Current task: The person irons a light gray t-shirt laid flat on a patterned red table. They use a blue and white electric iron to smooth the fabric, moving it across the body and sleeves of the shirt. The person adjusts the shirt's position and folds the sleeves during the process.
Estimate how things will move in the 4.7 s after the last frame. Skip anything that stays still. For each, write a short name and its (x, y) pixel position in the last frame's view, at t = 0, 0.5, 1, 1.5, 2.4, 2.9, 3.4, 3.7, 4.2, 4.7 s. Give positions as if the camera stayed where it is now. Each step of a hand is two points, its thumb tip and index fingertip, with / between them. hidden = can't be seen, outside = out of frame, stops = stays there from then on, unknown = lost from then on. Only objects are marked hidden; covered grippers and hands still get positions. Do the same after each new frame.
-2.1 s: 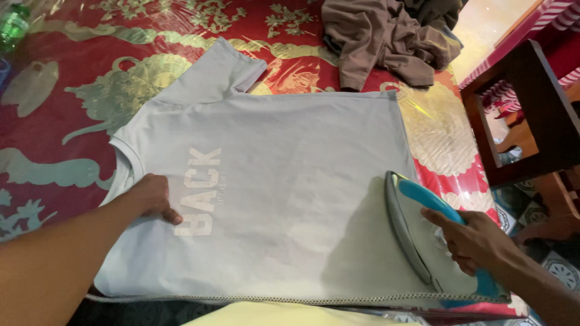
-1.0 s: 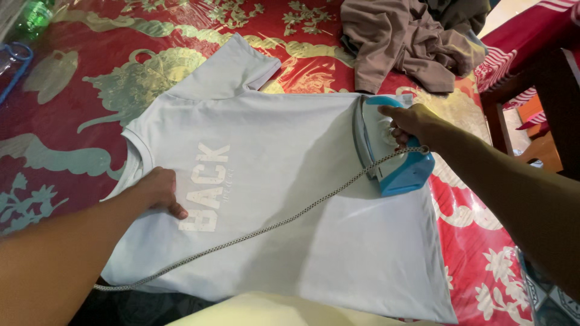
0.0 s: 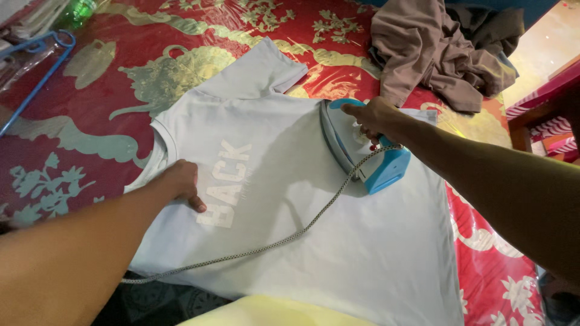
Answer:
blue and white electric iron: (364, 147) (373, 152) (381, 153) (380, 153) (261, 100) (218, 80) (200, 92) (199, 82) (182, 88) (170, 106)
left hand: (200, 211)/(189, 184) (201, 209)/(190, 182) (199, 210)/(189, 182) (200, 210)/(189, 183) (213, 70)/(223, 71) (199, 67)/(223, 72) (199, 69)/(223, 76) (206, 71)/(226, 75) (205, 61)/(224, 63) (214, 63)/(227, 59)
right hand: (343, 108)/(362, 128) (352, 113)/(373, 134) (366, 114)/(385, 138) (367, 114)/(383, 136) (243, 87)/(274, 98) (197, 69)/(233, 79) (182, 88)/(219, 92) (178, 72)/(213, 82) (157, 72)/(191, 86) (150, 89)/(179, 107)

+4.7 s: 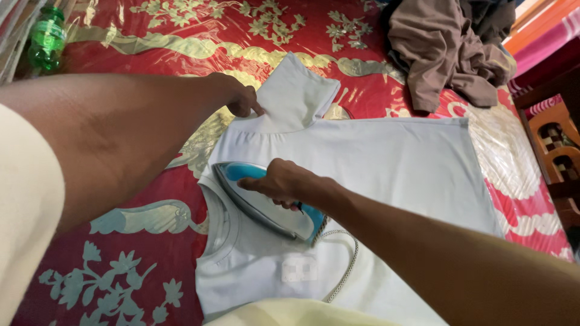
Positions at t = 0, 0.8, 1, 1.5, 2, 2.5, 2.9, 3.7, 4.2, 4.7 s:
blue and white electric iron: (269, 202) (304, 286) (313, 312) outside outside outside outside outside outside outside
left hand: (250, 107)/(258, 96) (261, 116)/(254, 99) (242, 131)/(239, 120) (248, 248)/(234, 250) (230, 291)/(216, 293) (243, 308)/(229, 310) (247, 314)/(231, 317) (248, 321)/(233, 308) (242, 318)/(227, 310) (244, 318)/(229, 312)
right hand: (239, 185)/(279, 199) (272, 264)/(316, 294) (282, 297)/(328, 318) outside outside outside outside outside outside outside

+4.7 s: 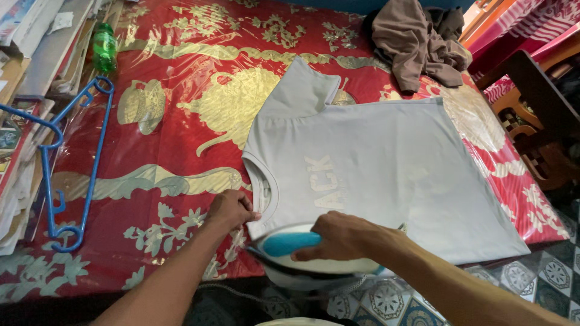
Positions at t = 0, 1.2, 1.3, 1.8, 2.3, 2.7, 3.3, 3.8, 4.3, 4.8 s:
blue and white electric iron: (315, 254) (317, 245) (312, 230) (310, 232) (318, 264) (312, 248) (316, 257) (332, 277) (388, 276) (422, 227)
right hand: (296, 260)/(324, 249) (317, 270)/(336, 255) (314, 256)/(330, 243) (302, 257)/(330, 237) (314, 294)/(339, 275) (304, 274)/(326, 256) (307, 282)/(331, 271) (321, 304)/(345, 296) (373, 263)/(400, 283) (415, 194)/(425, 213)

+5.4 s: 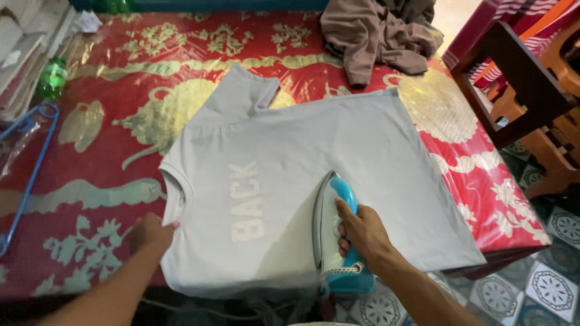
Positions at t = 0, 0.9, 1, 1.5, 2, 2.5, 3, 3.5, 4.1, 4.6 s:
blue and white electric iron: (343, 235) (441, 257) (444, 254) (364, 204) (375, 179) (403, 179) (398, 172) (393, 154) (421, 167) (437, 193)
left hand: (178, 224)/(160, 224) (171, 233)/(156, 236) (171, 233)/(155, 236) (166, 232)/(150, 236) (162, 229)/(149, 232) (160, 225)/(148, 228) stops
right hand: (338, 202)/(340, 221) (450, 229)/(458, 255) (448, 220)/(457, 246) (364, 171)/(370, 195) (371, 148)/(375, 170) (406, 150)/(407, 174) (394, 138)/(398, 162) (390, 120)/(396, 144) (418, 134)/(424, 158) (448, 169)/(452, 196)

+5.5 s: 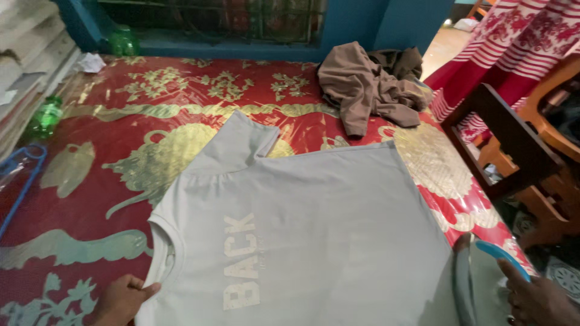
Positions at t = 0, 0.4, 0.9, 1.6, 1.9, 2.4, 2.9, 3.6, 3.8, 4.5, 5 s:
blue and white electric iron: (491, 285) (467, 283) (494, 266) (481, 212) (502, 251) (515, 264) (520, 283) stops
light gray t-shirt: (303, 246) (303, 246) (303, 246) (303, 246) (303, 246) (303, 246) (303, 246) (292, 241) (285, 231) (290, 213) (284, 231)
left hand: (160, 287)/(143, 291) (157, 288)/(140, 291) (152, 290)/(134, 294) (149, 320)/(96, 313) outside/(103, 324) outside (156, 231)/(148, 240) (162, 192)/(164, 178) (160, 205)/(148, 194) outside outside
right hand: (504, 268)/(494, 268) (494, 267)/(496, 272) (500, 254)/(508, 267) (516, 224)/(513, 238) (531, 272)/(525, 277) (522, 296)/(530, 291) (431, 259)/(434, 280) (372, 146)/(375, 141) (365, 140)/(369, 135) (389, 260)/(393, 235) outside

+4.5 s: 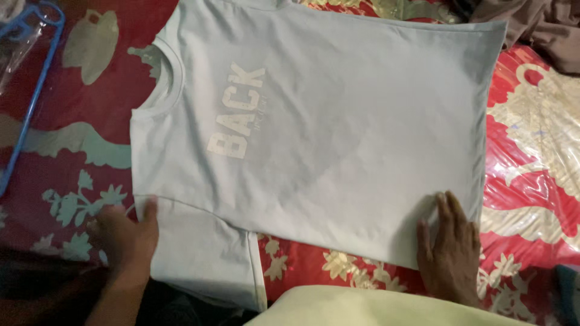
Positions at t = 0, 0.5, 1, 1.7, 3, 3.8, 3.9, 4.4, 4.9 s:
blue and white electric iron: (569, 292) (569, 292) (569, 292) (569, 292) (285, 296) (212, 254) (213, 259) (208, 288) (229, 258)
light gray t-shirt: (317, 127) (303, 146) (296, 156) (301, 136) (305, 132) stops
left hand: (155, 205)/(127, 212) (147, 258)/(136, 264) (107, 278)/(99, 261) (166, 295)/(152, 285) (105, 229)/(107, 231) (107, 182)/(118, 178) (104, 179)/(117, 177) (104, 182)/(113, 174) (113, 181)/(120, 173)
right hand: (421, 220)/(442, 193) (309, 288)/(312, 275) (226, 315)/(239, 314) outside outside outside/(96, 301) outside/(94, 309) outside outside/(114, 299)

